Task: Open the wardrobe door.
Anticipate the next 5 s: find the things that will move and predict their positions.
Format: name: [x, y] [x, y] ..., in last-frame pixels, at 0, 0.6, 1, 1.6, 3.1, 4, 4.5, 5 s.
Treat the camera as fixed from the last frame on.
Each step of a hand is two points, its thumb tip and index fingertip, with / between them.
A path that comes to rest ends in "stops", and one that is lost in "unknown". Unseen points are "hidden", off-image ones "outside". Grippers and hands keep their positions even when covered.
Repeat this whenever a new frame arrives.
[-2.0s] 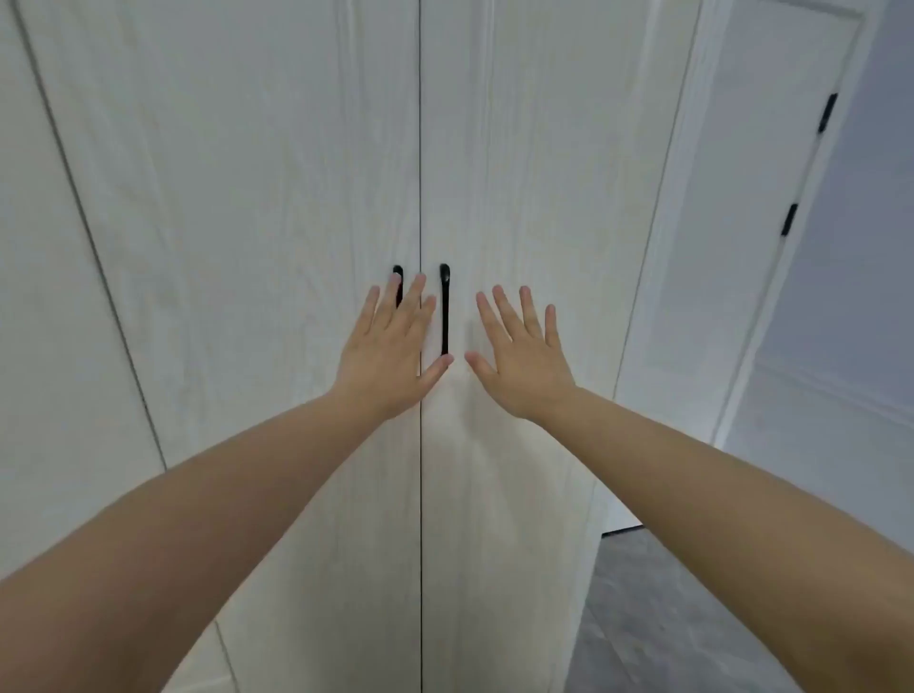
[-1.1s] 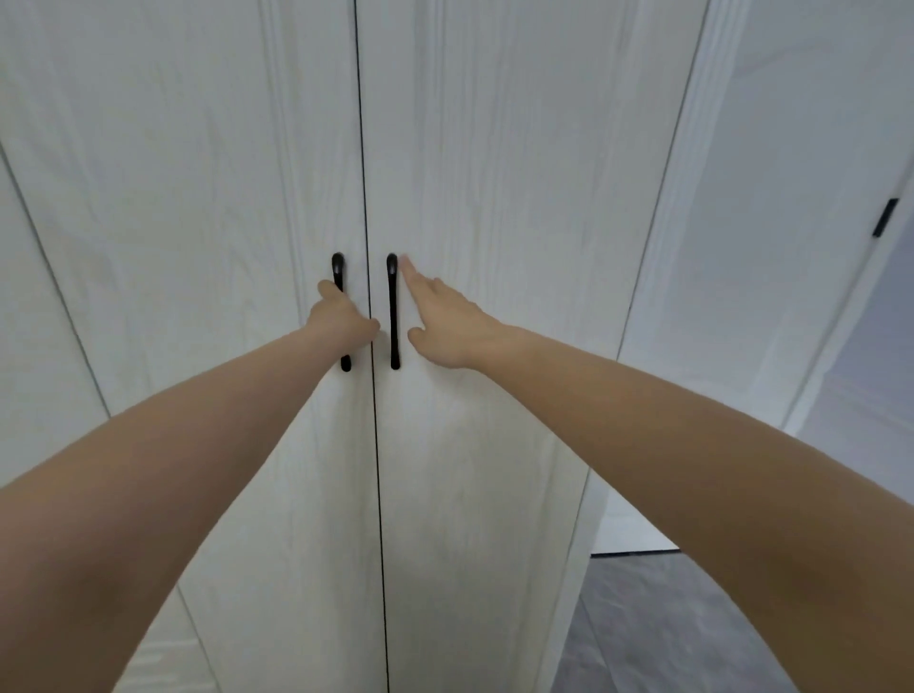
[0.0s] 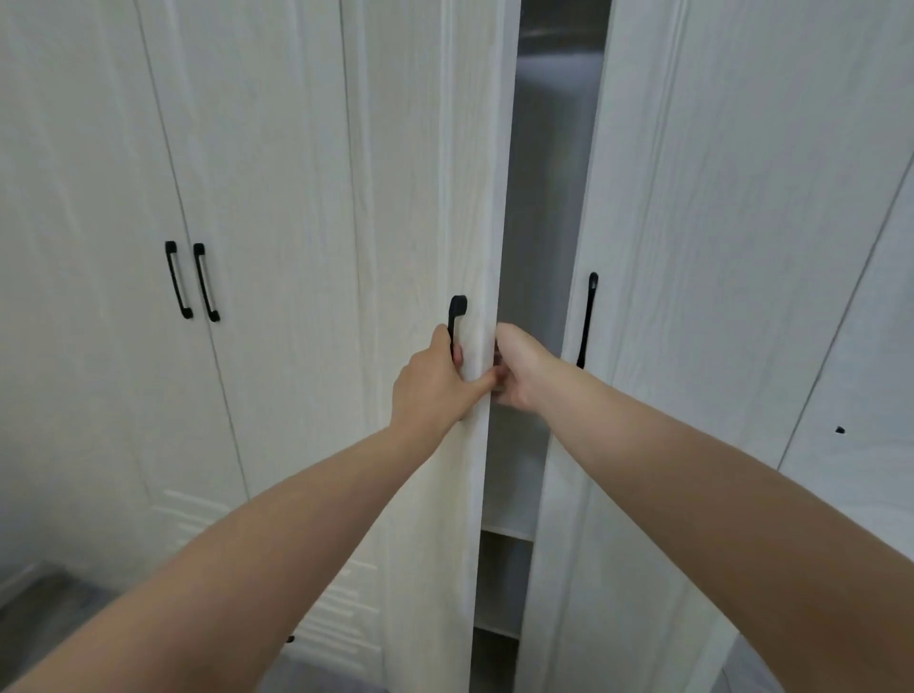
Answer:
white wardrobe door with black handle: [421, 329] [301, 339] [255, 328] [320, 288] hidden hidden hidden hidden
white wardrobe door with black handle: [700, 350] [700, 350] [700, 350] [700, 350] [774, 377] outside outside outside
left hand: [502, 369]/[453, 357] [260, 376]/[206, 305] [296, 383]/[296, 303] [566, 332]/[551, 278] [666, 374]/[699, 389] [821, 485]/[848, 483] [804, 539]/[831, 535] outside
right hand: [487, 346]/[462, 344] [297, 377]/[303, 377] [360, 357]/[354, 348] [636, 335]/[625, 325] [680, 371]/[750, 339] outside outside outside

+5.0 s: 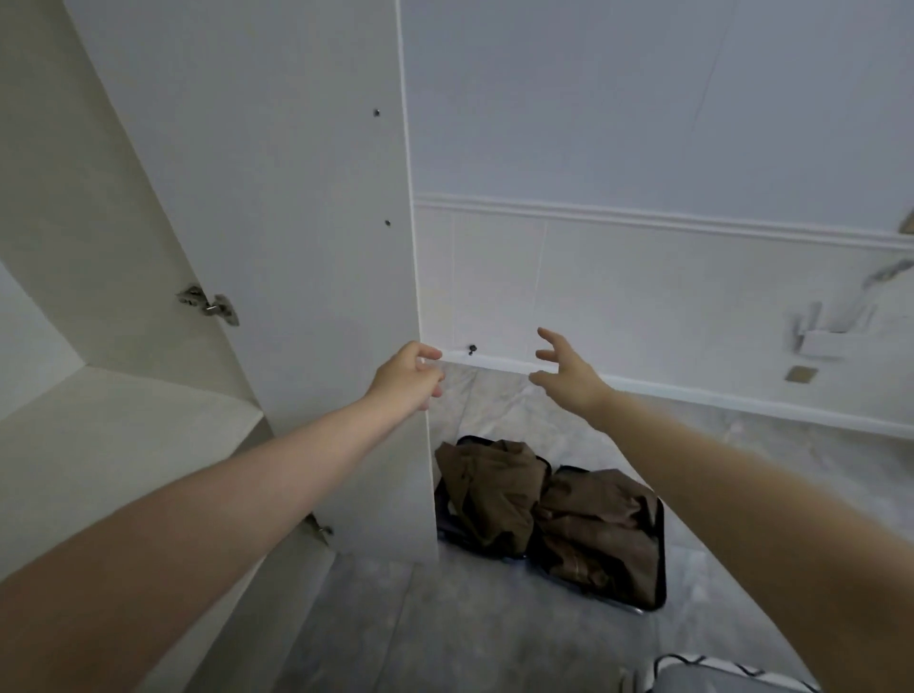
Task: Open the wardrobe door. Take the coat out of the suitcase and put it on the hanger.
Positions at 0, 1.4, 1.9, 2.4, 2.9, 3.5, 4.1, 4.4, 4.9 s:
olive-brown blazer coat: [490, 493] [490, 493] [490, 493] [490, 493] [490, 493] [493, 486] [503, 438] [523, 441] [555, 410]
left hand: [436, 369]/[440, 356] [492, 362]/[495, 361] [475, 423]/[474, 425] [456, 471]/[458, 473] [457, 502]/[459, 502] [463, 483]/[464, 489] [530, 453]/[529, 449] [549, 458]/[551, 450] [532, 432]/[532, 422]
right hand: [535, 373]/[539, 329] [552, 345]/[546, 332] [527, 400]/[517, 394] [500, 449]/[492, 443] [500, 474]/[493, 466] [505, 485]/[504, 477] [506, 436]/[517, 429] [547, 437]/[548, 442] [582, 377]/[575, 378]

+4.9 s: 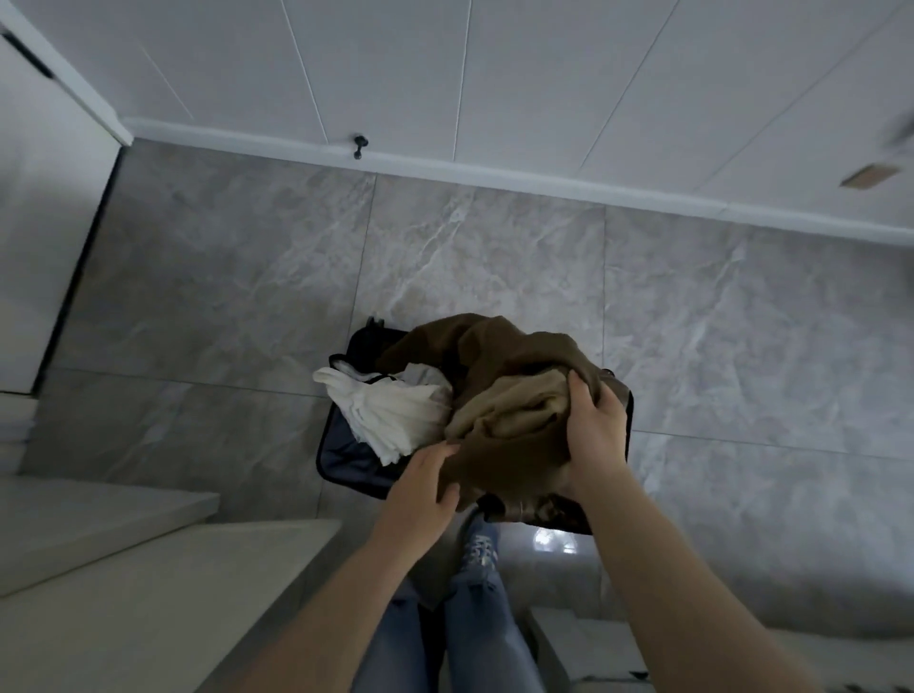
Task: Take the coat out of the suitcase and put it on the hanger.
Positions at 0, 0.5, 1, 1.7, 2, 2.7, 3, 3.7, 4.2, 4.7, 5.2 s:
olive-brown blazer coat: [507, 407] [561, 436] [707, 525] outside outside outside outside outside outside outside outside
left hand: [457, 481]/[459, 446] [480, 448]/[489, 410] [766, 499]/[838, 434] unknown
right hand: [577, 367]/[561, 374] [726, 372]/[694, 364] unknown

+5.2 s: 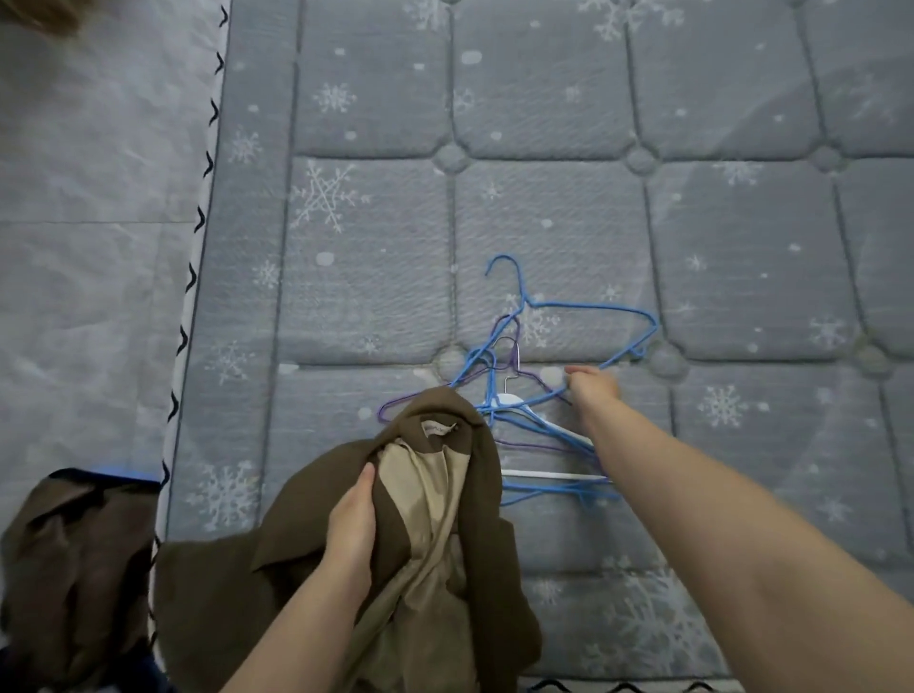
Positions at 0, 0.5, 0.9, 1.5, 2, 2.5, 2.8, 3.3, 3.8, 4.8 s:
olive-brown blazer coat: [400, 557] [397, 560] [387, 607] outside outside outside outside outside outside hidden
blue clothes hanger: [546, 340] [542, 312] [605, 265] [374, 543] outside outside outside outside outside hidden
left hand: [369, 463]/[377, 476] [368, 459]/[389, 472] [352, 480]/[393, 456] [256, 541]/[305, 536] outside outside outside outside unknown
right hand: [570, 381]/[562, 367] [568, 348]/[573, 336] [544, 333]/[556, 339] [433, 534]/[459, 547] [412, 658]/[451, 582] outside outside unknown

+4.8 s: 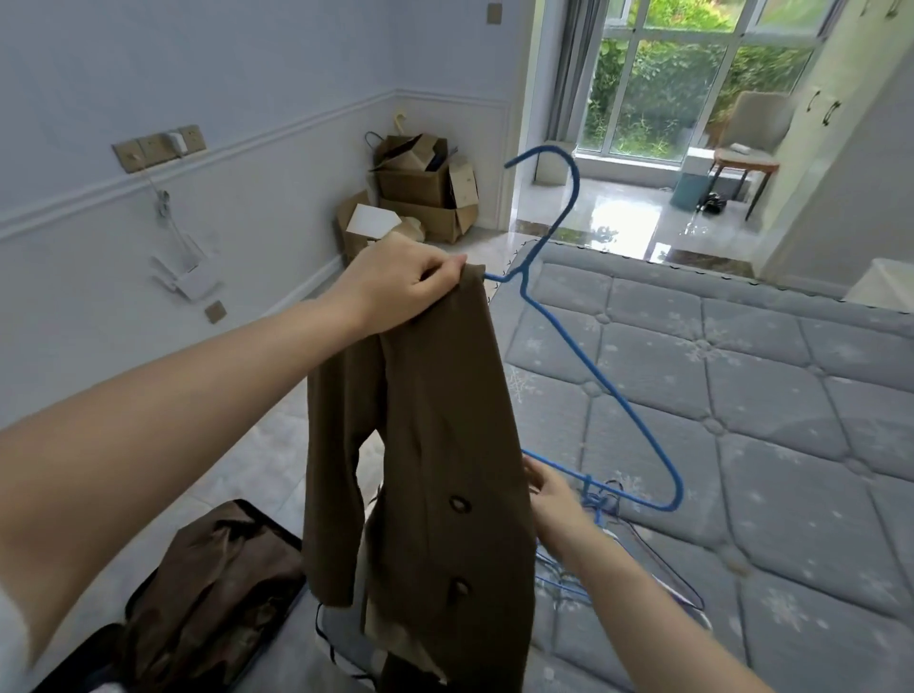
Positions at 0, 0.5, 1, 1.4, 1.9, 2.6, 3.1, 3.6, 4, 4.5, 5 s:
olive-brown blazer coat: [428, 472] [422, 459] [412, 446] [436, 450] [418, 416] [403, 423] [423, 420] [352, 383] [296, 444] [278, 667] hidden
blue clothes hanger: [543, 364] [497, 356] [432, 328] [452, 287] [429, 232] [431, 207] [453, 257] [376, 232] [264, 254] [151, 516] hidden
left hand: [463, 253]/[434, 295] [421, 239]/[388, 287] [380, 289]/[355, 290] [412, 295]/[389, 304] [369, 235]/[363, 236] [313, 234]/[306, 221] [298, 257]/[314, 253] [249, 205]/[254, 204] [101, 255]/[74, 283] outside unknown
right hand: [492, 481]/[494, 461] [544, 465]/[533, 450] [561, 361]/[554, 378] [484, 316]/[483, 305] [522, 297]/[537, 278] [500, 256]/[499, 263] [542, 253]/[536, 250] [507, 206]/[484, 170] [403, 241]/[404, 247] [324, 441]/[329, 446] unknown

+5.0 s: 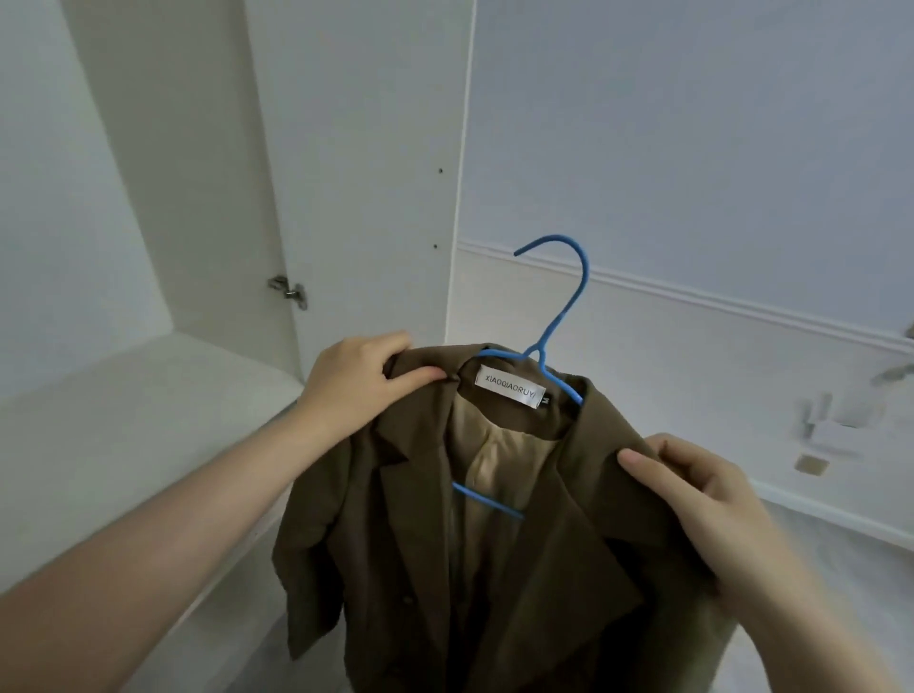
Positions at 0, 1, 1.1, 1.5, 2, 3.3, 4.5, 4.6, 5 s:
olive-brown blazer coat: [493, 543] [314, 296] [314, 273] [268, 203] [175, 141] [136, 14] [120, 59] [118, 60] [149, 114]
blue clothes hanger: [517, 407] [277, 181] [276, 157] [235, 87] [107, 8] outside outside outside hidden
left hand: [439, 369]/[393, 371] [216, 192]/[199, 168] [211, 182]/[194, 156] [231, 181]/[202, 144] [182, 189]/[148, 122] [55, 52]/[53, 14] [138, 168]/[144, 155] [162, 194]/[168, 180] [245, 294]/[250, 286]
right hand: [617, 454]/[615, 476] [353, 205]/[346, 222] [346, 186]/[342, 206] [312, 146]/[297, 153] [211, 75]/[193, 84] outside [168, 99]/[185, 94] [183, 149]/[199, 147] [268, 302]/[263, 303]

